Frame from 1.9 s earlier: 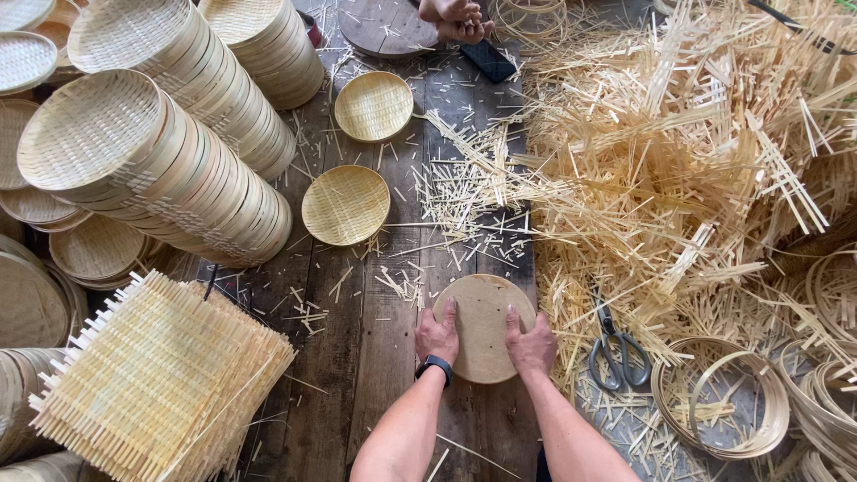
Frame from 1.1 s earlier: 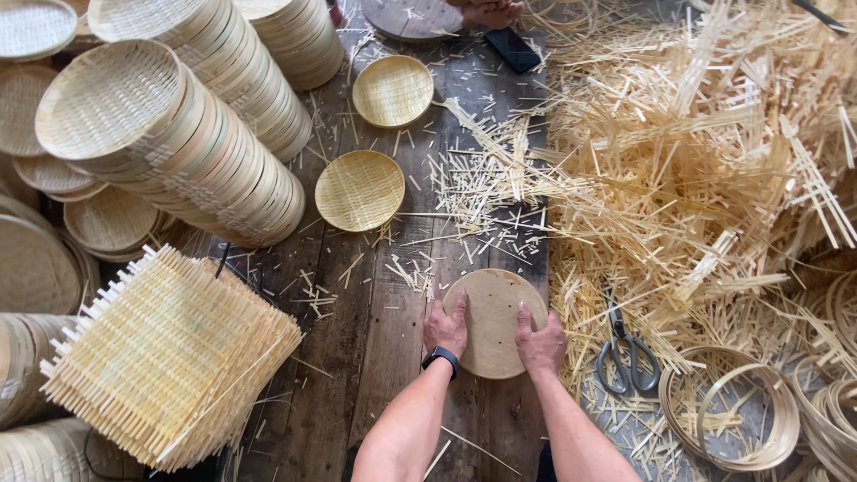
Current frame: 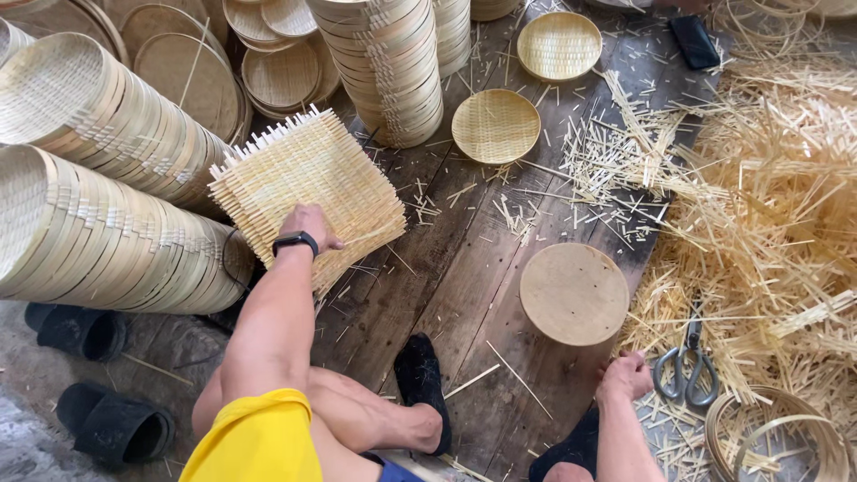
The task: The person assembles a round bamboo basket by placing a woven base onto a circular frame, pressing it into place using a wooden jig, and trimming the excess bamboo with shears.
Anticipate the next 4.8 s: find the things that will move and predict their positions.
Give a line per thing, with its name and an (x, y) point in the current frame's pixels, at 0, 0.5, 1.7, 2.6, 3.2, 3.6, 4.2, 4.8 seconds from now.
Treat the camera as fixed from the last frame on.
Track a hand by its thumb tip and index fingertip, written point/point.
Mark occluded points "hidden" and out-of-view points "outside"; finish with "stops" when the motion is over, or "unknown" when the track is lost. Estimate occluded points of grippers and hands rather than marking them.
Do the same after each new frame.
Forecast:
woven bamboo mat: (300, 190) (300, 192) (554, 301) (567, 299) stops
thin bamboo hoop: (790, 462) (790, 462) (790, 462) (820, 481) (766, 268) (677, 229) (647, 371) (634, 356)
left hand: (344, 245)/(315, 218) (336, 229)/(323, 205) (507, 288)/(503, 277) (524, 270)/(496, 241) (625, 239)/(643, 249) (552, 212)/(572, 215) (662, 251)/(623, 303) (624, 257)/(613, 298)
right hand: (642, 349)/(622, 351) (638, 349)/(617, 351) (602, 333)/(606, 333) (769, 450)/(761, 453) (855, 349)/(821, 347) (721, 304)/(744, 278) (646, 298)/(658, 285) (646, 300)/(663, 285)

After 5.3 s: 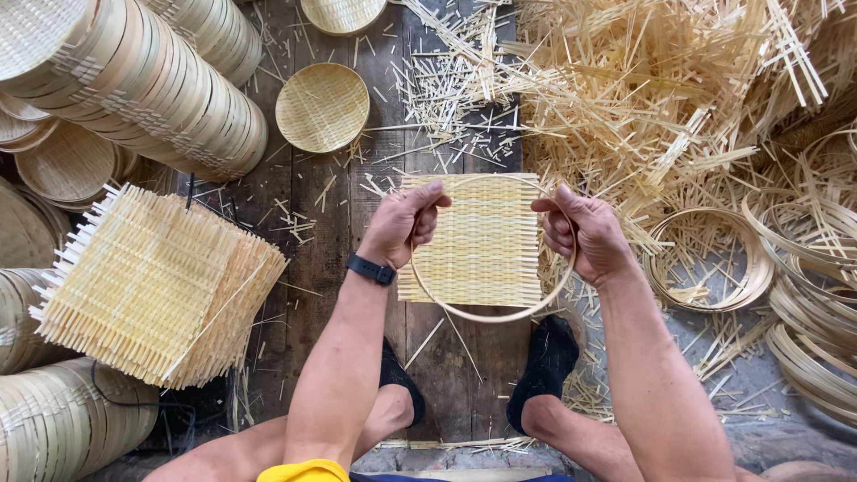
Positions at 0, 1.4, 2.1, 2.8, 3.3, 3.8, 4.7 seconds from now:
thin bamboo hoop: (493, 252) (472, 242) (470, 246) (472, 243) (480, 231) (474, 226) (469, 233)
left hand: (433, 187)/(440, 207) (417, 237)/(412, 231) (419, 241)/(410, 237) (419, 239)/(415, 236) (472, 189)/(471, 187) (471, 183)/(467, 185) (469, 180)/(466, 184)
right hand: (564, 191)/(540, 209) (526, 235)/(531, 229) (523, 239)/(531, 234) (519, 234)/(529, 229) (444, 286)/(447, 242) (482, 183)/(483, 177) (497, 185)/(504, 207)

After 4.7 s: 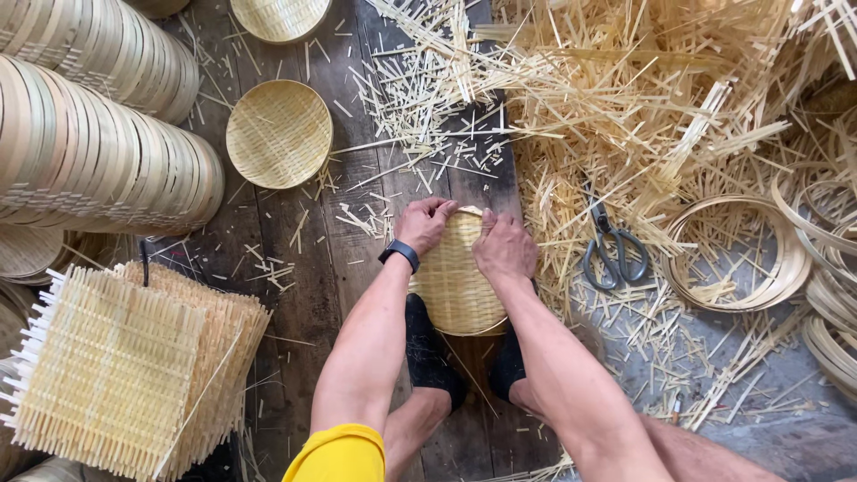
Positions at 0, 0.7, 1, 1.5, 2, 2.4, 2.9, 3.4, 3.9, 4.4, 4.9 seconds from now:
round wooden jig: hidden hidden hidden hidden hidden hidden hidden (481, 251) (465, 292) (474, 265) (481, 281)
woven bamboo mat: (462, 270) (463, 269) (466, 276) (470, 280) (468, 279) (467, 271) (467, 276) (497, 244) (464, 281) (474, 260) (481, 275)
thin bamboo hoop: (462, 272) (464, 269) (466, 276) (470, 280) (470, 279) (467, 273) (467, 277) (496, 264) (466, 293) (474, 267) (481, 282)
dark metal shears: (608, 238) (608, 238) (608, 238) (608, 238) (608, 238) (608, 238) (608, 238) (608, 238) (605, 240) (616, 274) (649, 293)
left hand: (454, 204)/(451, 205) (452, 205)/(438, 204) (420, 192)/(421, 193) (405, 250)/(404, 250) (408, 246)/(412, 265) (451, 206)/(445, 219) (456, 207)/(445, 229) (467, 270)/(466, 256) (484, 325)/(445, 277) (492, 290)/(477, 245) (493, 301)/(495, 253)
right hand: (487, 209)/(498, 228) (464, 210)/(479, 208) (435, 209)/(450, 199) (410, 236)/(440, 217) (409, 228)/(447, 232) (485, 200)/(492, 231) (481, 202)/(483, 238) (776, 204)/(800, 233) (604, 281)/(630, 262) (610, 310)/(614, 296) (632, 307)/(637, 301)

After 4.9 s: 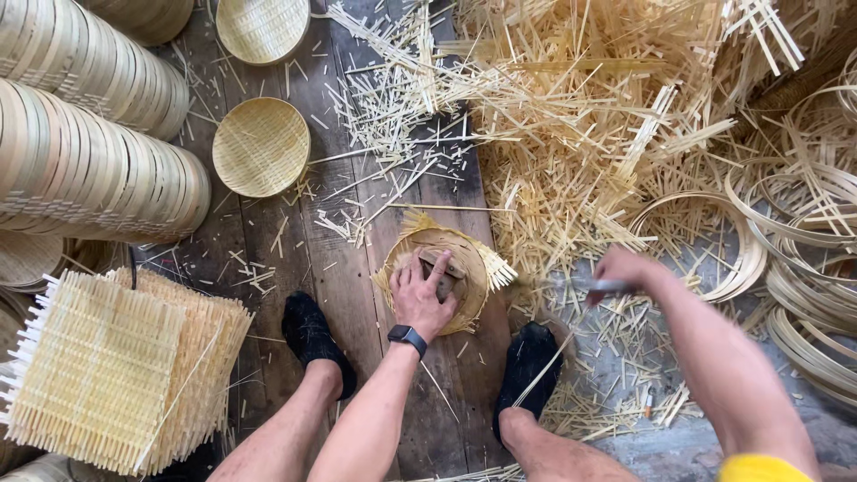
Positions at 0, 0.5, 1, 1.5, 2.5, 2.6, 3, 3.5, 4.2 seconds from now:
round wooden jig: (437, 276) (428, 273) (438, 273) (443, 278) (438, 285) (439, 284) (442, 289) stops
woven bamboo mat: (441, 272) (432, 270) (440, 270) (445, 278) (437, 284) (438, 283) (440, 288) stops
dark metal shears: (603, 287) (571, 214) (510, 265) (508, 255) (516, 256) (517, 257) (514, 259) (508, 261) (504, 262)
left hand: (450, 295)/(448, 249) (460, 271)/(401, 248) (474, 285)/(431, 240) (477, 294)/(446, 241) (470, 303)/(453, 254) (477, 289)/(417, 250) (470, 303)/(443, 254) (460, 320)/(456, 262) (467, 291)/(433, 265)
right hand: (588, 300)/(594, 295) (557, 225)/(585, 240) (514, 283)/(543, 259) (515, 261)/(540, 254) (531, 261)/(545, 253) (527, 266)/(548, 252) (531, 262)/(546, 257) (522, 267)/(539, 251) (525, 256)/(538, 256)

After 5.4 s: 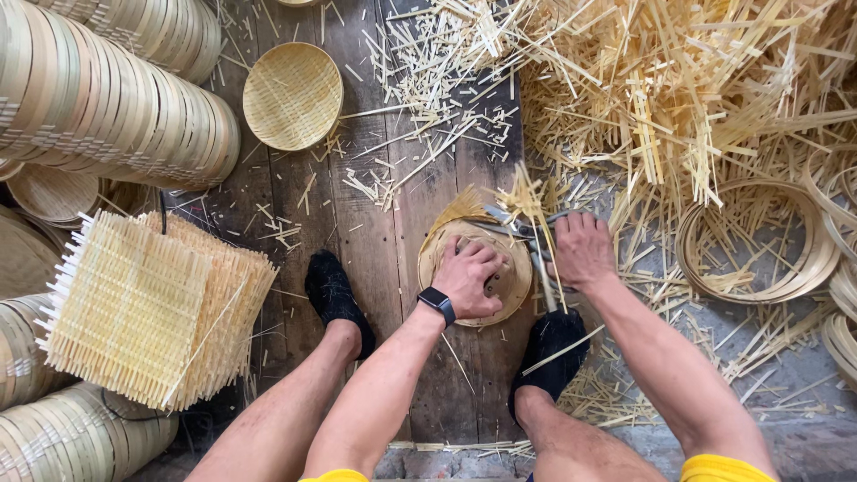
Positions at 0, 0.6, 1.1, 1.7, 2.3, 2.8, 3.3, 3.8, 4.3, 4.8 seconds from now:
round wooden jig: (474, 270) (465, 265) (470, 268) (468, 270) (472, 285) (473, 284) (469, 290) (470, 289) (492, 284) (481, 291)
woven bamboo mat: (474, 268) (465, 264) (470, 268) (468, 270) (472, 285) (473, 284) (469, 290) (470, 289) (489, 262) (482, 268)
thin bamboo hoop: (474, 270) (465, 265) (470, 268) (468, 270) (472, 285) (473, 284) (469, 290) (470, 289) (489, 264) (482, 271)
dark metal shears: (533, 236) (529, 236) (538, 240) (566, 233) (603, 222) stops
left hand: (493, 301)/(502, 263) (497, 276)/(475, 228) (491, 294)/(504, 247) (488, 301)/(507, 263) (499, 253)/(493, 232) (501, 249)/(499, 230) (426, 273)/(419, 269) (427, 268)/(418, 263) (461, 283)/(467, 256) (466, 275)/(471, 251)
right hand: (559, 237)/(568, 230) (548, 243)/(564, 236) (567, 239)/(582, 244) (568, 231)/(584, 238) (516, 274)/(523, 266) (520, 271)/(527, 271) (513, 285)/(529, 285) (514, 285)/(531, 282) (509, 271)/(503, 245) (494, 276)/(487, 247)

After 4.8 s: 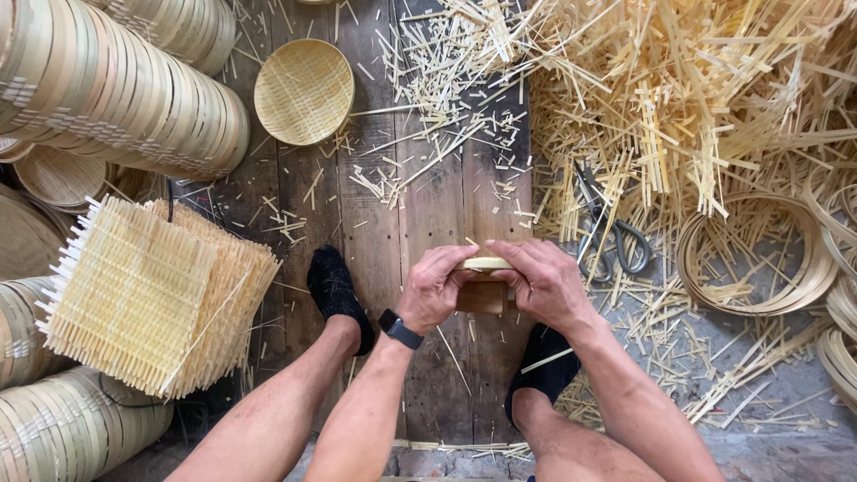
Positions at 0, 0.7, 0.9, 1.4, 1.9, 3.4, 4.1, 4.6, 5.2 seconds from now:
round wooden jig: (483, 284) (490, 279) (490, 273) (510, 269) (516, 266) hidden (473, 313) hidden hidden
woven bamboo mat: (485, 261) (490, 259) (491, 252) (510, 251) (517, 244) (479, 264) (473, 246) (474, 260) (474, 257)
thin bamboo hoop: (485, 264) (490, 262) (491, 253) (510, 255) (517, 247) (479, 263) (473, 246) (474, 260) (474, 257)
left hand: (468, 268)/(475, 244) (476, 270)/(479, 244) (479, 258)/(482, 235) (470, 269)/(475, 241) (496, 256)/(494, 233) (475, 241)/(457, 205) (404, 218)/(415, 224) (409, 253)/(403, 232) (421, 252)/(408, 241)
right hand: (497, 270)/(491, 241) (503, 279)/(497, 250) (503, 259)/(502, 233) (526, 272)/(536, 239) (521, 257)/(529, 225) (476, 257)/(507, 213) (542, 241)/(546, 217) (532, 269)/(537, 249) (531, 271)/(535, 265)

